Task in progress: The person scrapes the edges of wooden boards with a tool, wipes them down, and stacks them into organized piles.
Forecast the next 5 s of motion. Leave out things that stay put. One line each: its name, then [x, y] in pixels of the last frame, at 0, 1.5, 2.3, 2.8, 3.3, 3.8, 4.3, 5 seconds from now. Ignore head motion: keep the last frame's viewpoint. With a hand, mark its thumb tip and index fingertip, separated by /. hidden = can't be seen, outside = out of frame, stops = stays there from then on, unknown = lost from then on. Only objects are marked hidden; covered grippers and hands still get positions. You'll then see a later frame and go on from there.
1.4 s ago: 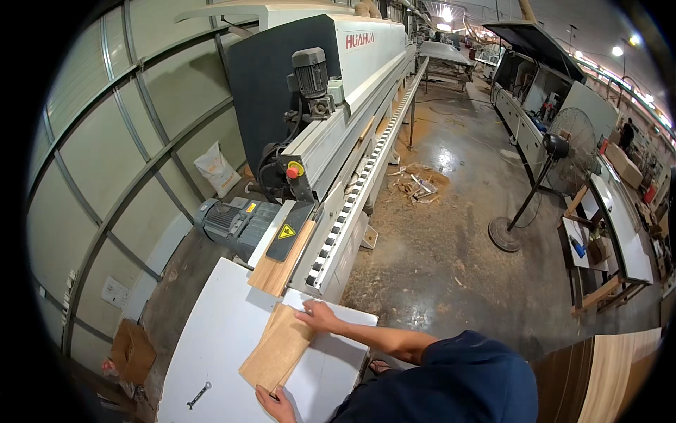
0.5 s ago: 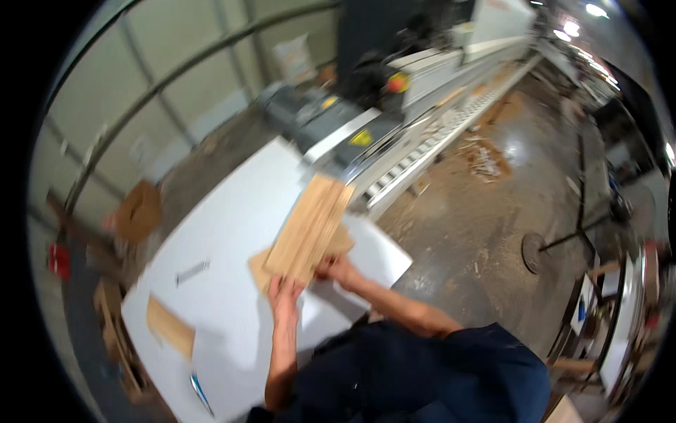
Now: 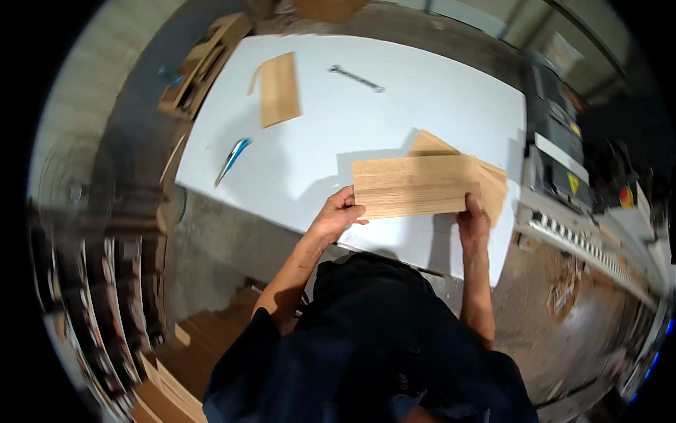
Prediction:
blue utility knife: [232, 159] [241, 152] [271, 253] [282, 248] [267, 239] [258, 235] [251, 244] [257, 243]
light wooden board: [414, 186] [298, 211] [290, 219] stops
left hand: [366, 206]/[369, 192] [247, 149]/[245, 155] [289, 260]/[273, 249] [295, 247]/[281, 238] [279, 239]/[267, 231] [270, 235]/[259, 227] [258, 229]/[245, 222] [270, 239]/[259, 225]
right hand: [469, 194]/[467, 189] [334, 264]/[313, 246] [299, 225]/[286, 205] stops

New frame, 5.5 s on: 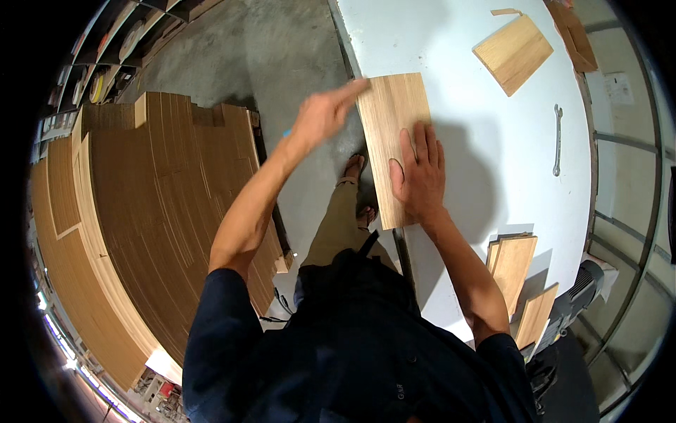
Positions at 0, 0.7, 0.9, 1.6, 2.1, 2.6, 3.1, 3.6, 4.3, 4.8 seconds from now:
blue utility knife: [320, 113] [313, 90] [336, 135] [326, 71] [335, 141] [336, 136] [397, 28] [399, 35] stops
light wooden board: [398, 146] [395, 146] [399, 147] [399, 146] [397, 145] [396, 144] [394, 139] [395, 137] [504, 283] [508, 295]
left hand: [354, 99]/[370, 80] [345, 85]/[355, 70] [356, 129]/[371, 113] [344, 57]/[351, 41] [359, 132]/[375, 112] [356, 136]/[379, 123] [401, 37]/[418, 15] [344, 91]/[353, 96] [492, 226]/[494, 226] [450, 133]/[459, 120]
right hand: [396, 163]/[408, 132] [398, 163]/[407, 133] [398, 165]/[407, 134] [399, 165]/[407, 134] [400, 163]/[408, 133] [400, 165]/[407, 134] [399, 165]/[408, 135] [388, 167]/[401, 140] [476, 320]/[490, 321] [472, 299]/[495, 300]

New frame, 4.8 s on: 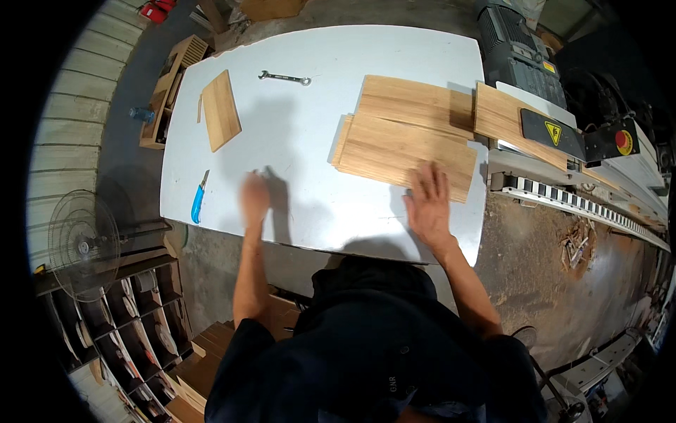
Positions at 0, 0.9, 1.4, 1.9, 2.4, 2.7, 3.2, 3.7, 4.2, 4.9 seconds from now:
blue utility knife: [199, 199] [290, 193] [333, 189] [329, 182] [297, 172] [293, 182] stops
light wooden board: [407, 155] [406, 155] [406, 155] [406, 155] [406, 155] [411, 152] [404, 173] [363, 162] hidden hidden
light wooden board: hidden hidden hidden hidden [515, 130] [515, 130] [515, 130] [472, 156] [406, 175] [402, 177]
left hand: [262, 182]/[256, 171] [298, 200]/[302, 189] [341, 191]/[338, 170] [336, 191]/[331, 171] [305, 180]/[300, 161] [356, 150]/[343, 140] [353, 177]/[350, 169] [399, 173]/[399, 154] [346, 160]/[341, 142] [362, 93]/[359, 91]
right hand: [408, 197]/[415, 172] [375, 185]/[369, 160] [412, 184]/[404, 165] [411, 182]/[404, 163] [414, 185]/[409, 163] [458, 171]/[479, 157] [484, 146]/[481, 152] [437, 180]/[433, 184] [464, 189]/[467, 183] [458, 118]/[462, 119]

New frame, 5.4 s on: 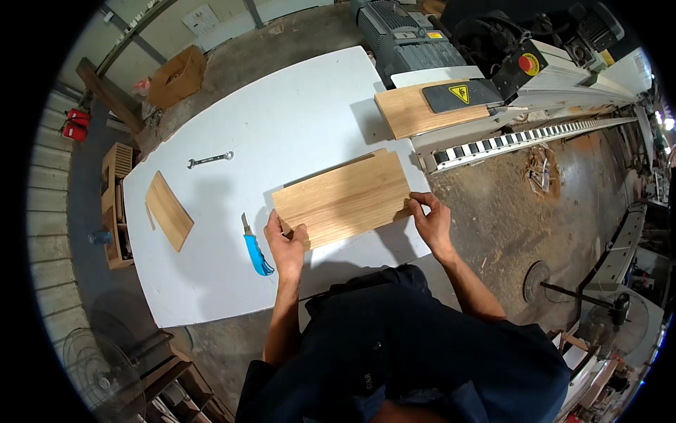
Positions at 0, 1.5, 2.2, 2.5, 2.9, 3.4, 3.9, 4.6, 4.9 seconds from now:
stack of wooden boards: [343, 203] [347, 217] [351, 221] [351, 217] [338, 243] [291, 408] outside outside outside
left hand: [300, 226]/[278, 213] [315, 256]/[282, 223] [311, 260]/[279, 230] [313, 260]/[283, 231] [329, 318]/[278, 310] outside outside outside outside
right hand: [411, 201]/[416, 191] [393, 234]/[409, 177] [399, 229]/[406, 177] [404, 221]/[402, 202] [391, 212]/[382, 205] [288, 395]/[266, 380] outside outside outside

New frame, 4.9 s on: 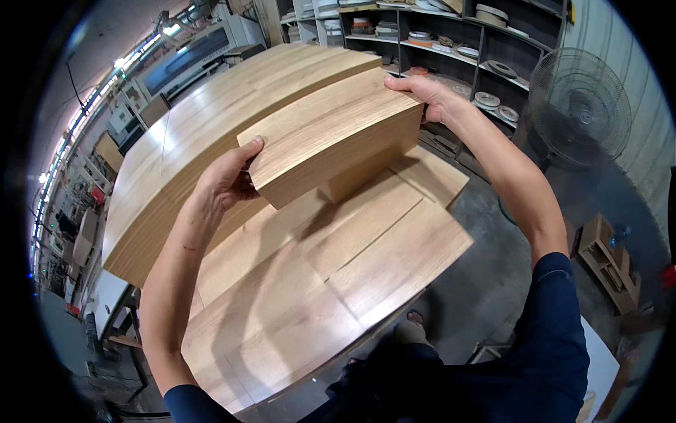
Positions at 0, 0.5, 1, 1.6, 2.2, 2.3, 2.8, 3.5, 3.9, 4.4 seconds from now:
stack of wooden boards: [333, 135] [347, 118] [358, 114] [356, 117] [357, 108] [356, 107] [354, 109] [354, 108] [351, 113] [350, 113]
left hand: [258, 136]/[266, 156] [287, 117]/[288, 137] [304, 153]/[292, 155] [325, 162]/[314, 165] [306, 148]/[315, 157] [308, 143]/[317, 151] [324, 137]/[311, 142] [297, 142]/[301, 138] [277, 144]/[293, 137] [275, 146]/[291, 134]
right hand: [381, 79]/[382, 91] [384, 70]/[382, 83] [412, 93]/[402, 92] [403, 118]/[400, 115] [422, 77]/[393, 90] [419, 77]/[393, 87] [418, 77]/[395, 85] [424, 71]/[394, 80] [401, 62]/[369, 84] [401, 62]/[366, 84]

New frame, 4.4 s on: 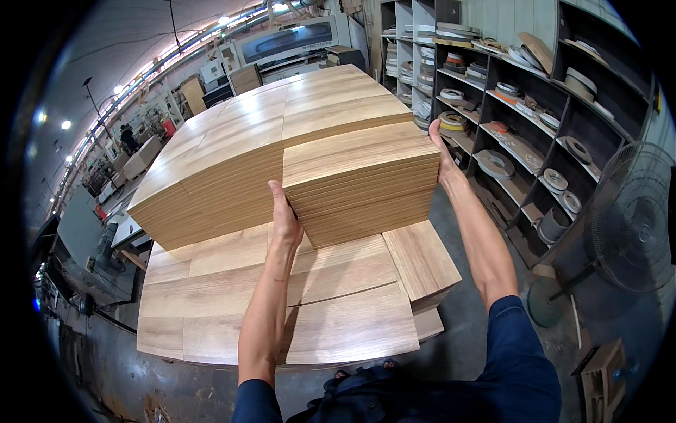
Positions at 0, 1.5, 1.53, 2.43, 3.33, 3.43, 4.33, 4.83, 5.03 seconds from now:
stack of wooden boards: [361, 165] [358, 165] [359, 165] [301, 220] hidden hidden hidden hidden hidden
left hand: [270, 182]/[298, 170] [298, 210]/[272, 197] [298, 209]/[269, 194] [272, 309]/[255, 290] unknown
right hand: [438, 120]/[400, 135] [426, 186]/[424, 179] [429, 185]/[426, 177] [418, 312]/[421, 290] outside outside outside outside outside

